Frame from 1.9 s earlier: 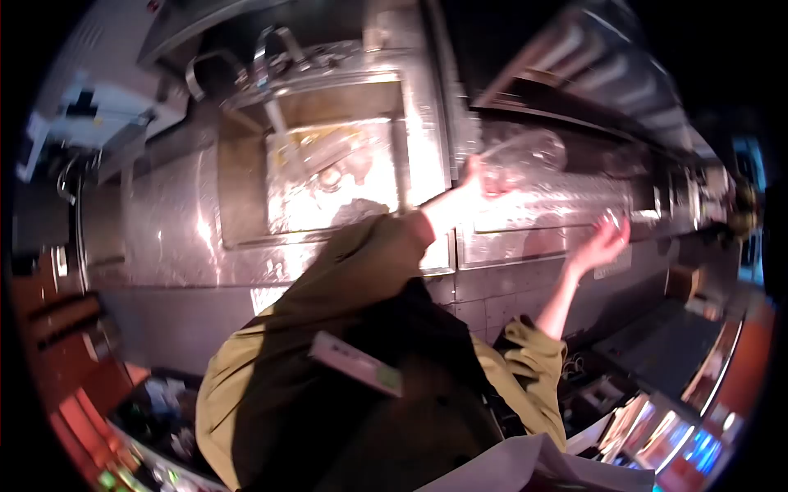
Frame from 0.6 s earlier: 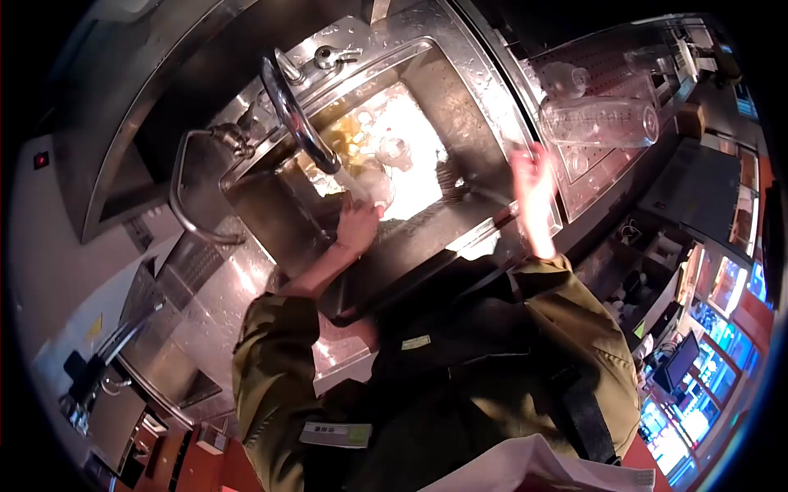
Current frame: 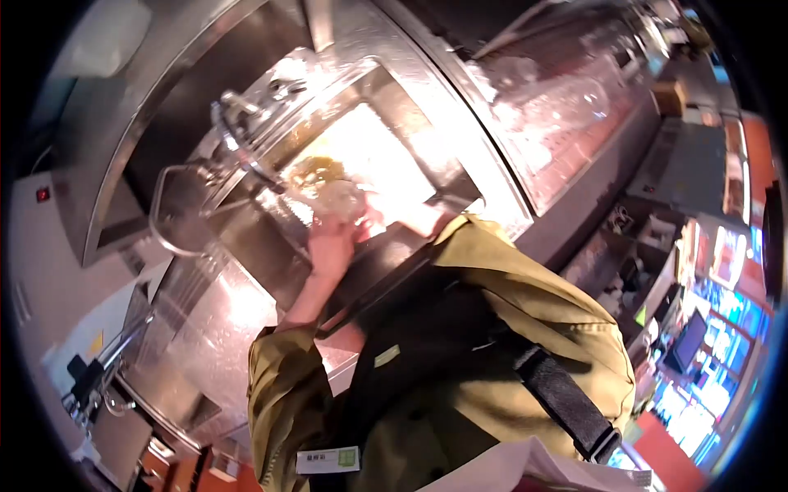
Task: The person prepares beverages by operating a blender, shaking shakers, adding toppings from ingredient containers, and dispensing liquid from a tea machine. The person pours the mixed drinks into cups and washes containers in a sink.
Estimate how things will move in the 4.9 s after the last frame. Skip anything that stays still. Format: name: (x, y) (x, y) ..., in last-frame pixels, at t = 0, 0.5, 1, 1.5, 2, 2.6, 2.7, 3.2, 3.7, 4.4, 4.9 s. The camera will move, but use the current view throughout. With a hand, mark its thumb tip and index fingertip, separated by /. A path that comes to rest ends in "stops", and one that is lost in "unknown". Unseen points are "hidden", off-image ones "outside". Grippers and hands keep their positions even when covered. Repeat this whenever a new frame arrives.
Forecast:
clear shaker cup: (340, 204) (373, 193) (528, 99) (564, 111) (561, 106) (561, 106) (561, 106) (567, 121) (650, 112) (683, 111) (659, 25)
small clear shaker lid: hidden hidden (370, 166) (350, 202) (337, 206) (389, 204) (478, 219) hidden hidden hidden hidden
metal faucet handle: (287, 87) (287, 87) (287, 87) (287, 87) (279, 97) (298, 102) (298, 102) hidden hidden hidden hidden
left hand: (340, 224)/(345, 212) (346, 263)/(344, 251) (378, 162)/(370, 155) (367, 221)/(366, 223) (348, 219)/(349, 222) (378, 212)/(384, 207) (406, 189)/(396, 176) (626, 125)/(620, 103) (694, 148)/(683, 139) (699, 115)/(691, 97) (679, 29)/(669, 12)
right hand: (403, 217)/(401, 201) (377, 173)/(403, 143) (530, 93)/(588, 70) (521, 50)/(577, 48) (294, 115)/(293, 95) (418, 230)/(419, 197) (490, 231)/(494, 197) (609, 163)/(624, 144) (649, 171)/(651, 158) (692, 122)/(701, 125) (700, 57)/(701, 53)

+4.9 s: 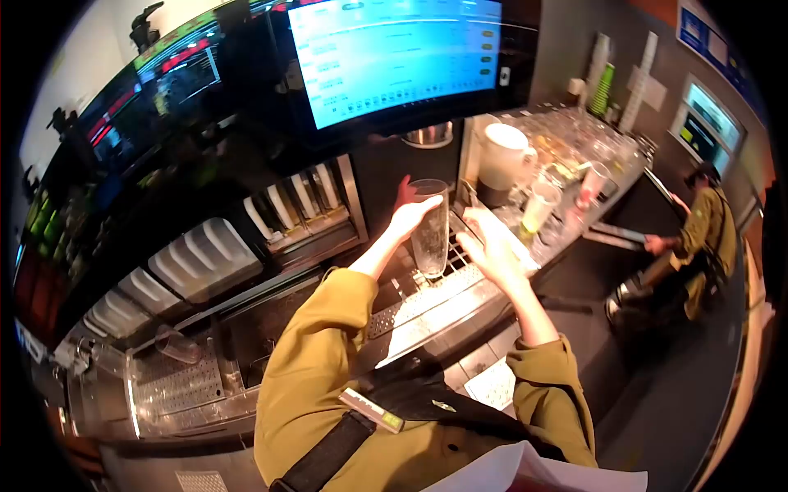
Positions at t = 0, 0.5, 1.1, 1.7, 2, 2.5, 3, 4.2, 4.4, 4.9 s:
clear shaker cup: (428, 226) (431, 181) (428, 174) stops
left hand: (437, 203)/(412, 181) (446, 158)/(418, 124) (444, 158)/(417, 130) (445, 155)/(409, 124) (443, 157)/(410, 126) (444, 157)/(410, 123) (448, 151)/(427, 123) (446, 155)/(417, 122) stops
right hand: (462, 239)/(470, 217) (464, 139)/(475, 135) (481, 64)/(497, 63) (457, 97)/(470, 88) (481, 53)/(495, 45) (467, 79)/(479, 72) (450, 180)/(458, 173) (444, 81)/(461, 74) (473, 53)/(485, 52) (479, 204)/(480, 201)

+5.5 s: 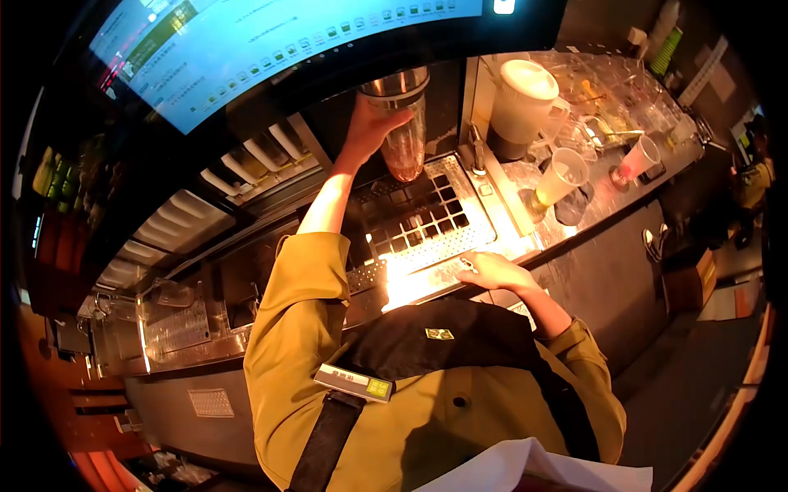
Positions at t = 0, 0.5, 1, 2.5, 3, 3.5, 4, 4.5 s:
clear shaker cup: (400, 129) (398, 129) (491, 238) (674, 143) (677, 134) stops
clear container lid: hidden hidden hidden (649, 67) (631, 51) (626, 50) (626, 50) hidden
clear container of pink fruit pulp: hidden hidden hidden (625, 70) (625, 70) (625, 70) (626, 72) (631, 49)
left hand: (409, 113)/(390, 81) (401, 118)/(390, 104) (521, 247)/(481, 179) (688, 143)/(677, 128) (692, 130)/(682, 125) (691, 129)/(682, 125) unknown
right hand: (461, 277)/(467, 261) (466, 279)/(469, 264) (591, 286)/(591, 280) (640, 73)/(639, 71) (616, 55)/(614, 55) (633, 75)/(628, 71) (636, 73)/(634, 72) (646, 56)/(644, 54)

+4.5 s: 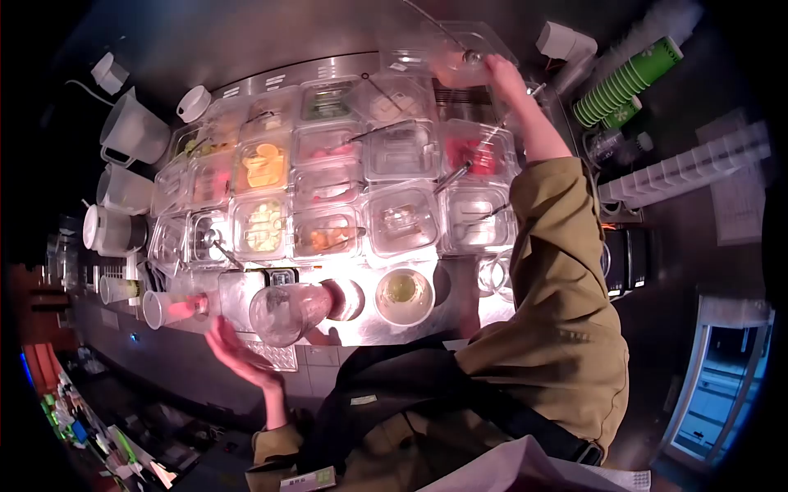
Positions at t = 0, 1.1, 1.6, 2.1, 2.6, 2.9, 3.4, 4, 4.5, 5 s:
clear container of pink fruit pulp: (451, 54) (98, 132) (117, 141) (173, 137) (222, 157) (230, 199) (232, 211) (218, 294) (235, 275) (247, 250)
long-handled metal ladle: (443, 30) (48, 365) (66, 354) (97, 456) outside outside outside outside outside outside
left hand: (235, 357)/(205, 326) (86, 201)/(79, 181) (92, 218)/(72, 178) (104, 181)/(106, 153) (132, 197)/(131, 164) (127, 247)/(127, 209) (143, 262)/(130, 224) (168, 344)/(140, 342) (188, 325)/(178, 330) (199, 307)/(190, 312)
right hand: (487, 68)/(485, 64) (114, 300)/(71, 285) (93, 249)/(82, 222) (178, 295)/(149, 277) (236, 338)/(225, 321) (249, 394)/(225, 378) (291, 405)/(262, 385) (402, 374)/(377, 351) (390, 340)/(369, 316) (393, 319)/(374, 299)

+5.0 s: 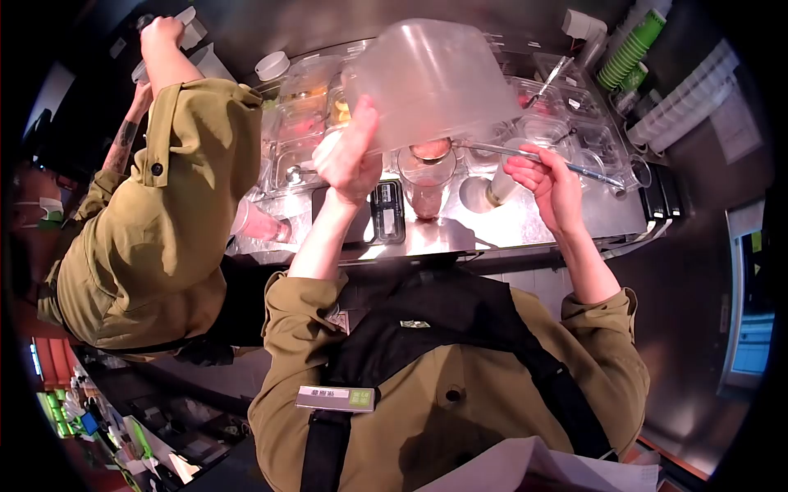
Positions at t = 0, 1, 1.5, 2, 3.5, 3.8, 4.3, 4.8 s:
clear shaker cup: (426, 177) (426, 177) (426, 177) (426, 177) (387, 298) (382, 339) (417, 310) (422, 313)
clear container of pink fruit pulp: (431, 86) (375, 77) (434, 51) (503, 18) hidden hidden hidden hidden
long-handled metal ladle: (511, 153) (483, 202) (479, 14) (539, 15) hidden hidden hidden hidden
left hand: (367, 134)/(380, 114) (338, 96)/(333, 92) (382, 54)/(384, 40) outside (411, 307)/(333, 308) (402, 354)/(331, 354) (437, 325)/(361, 324) (451, 330)/(364, 339)
right hand: (545, 152)/(522, 147) (520, 224)/(499, 211) outside/(482, 10) (538, 18)/(537, 21) (709, 194)/(700, 168) (599, 248)/(606, 245) (575, 258)/(581, 251) (499, 212)/(512, 177)

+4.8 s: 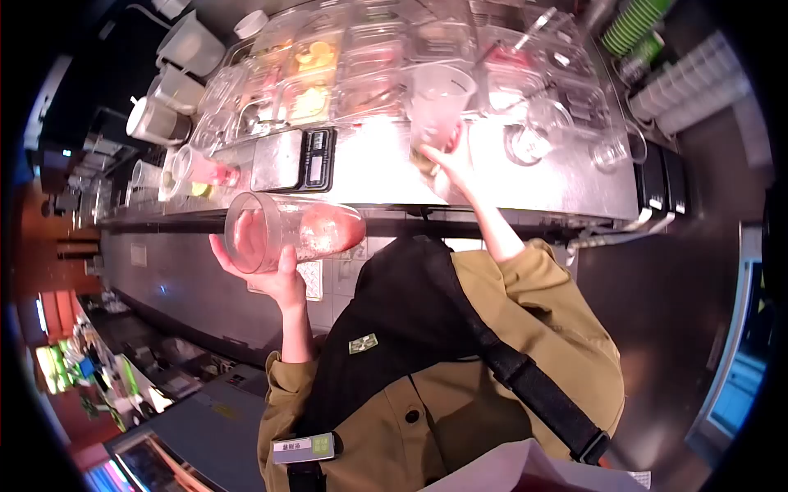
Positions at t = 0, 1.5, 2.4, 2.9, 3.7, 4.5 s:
clear shaker cup: (293, 231) (136, 281) (92, 266) (90, 214) (91, 205) (90, 205)
translucent plastic cup with green fruit: (437, 113) (140, 208) hidden hidden hidden hidden
metal ice scoop: hidden hidden hidden (129, 192) (145, 197) (81, 193)
left hand: (290, 243)/(213, 236) (124, 283)/(117, 297) (88, 262)/(83, 273) (87, 211)/(81, 218) (84, 203)/(79, 204) (85, 204)/(78, 202)
right hand: (425, 147)/(450, 114) (154, 255)/(151, 252) (110, 218)/(112, 216) (128, 187)/(131, 183) (144, 188)/(146, 188) (78, 187)/(79, 183)

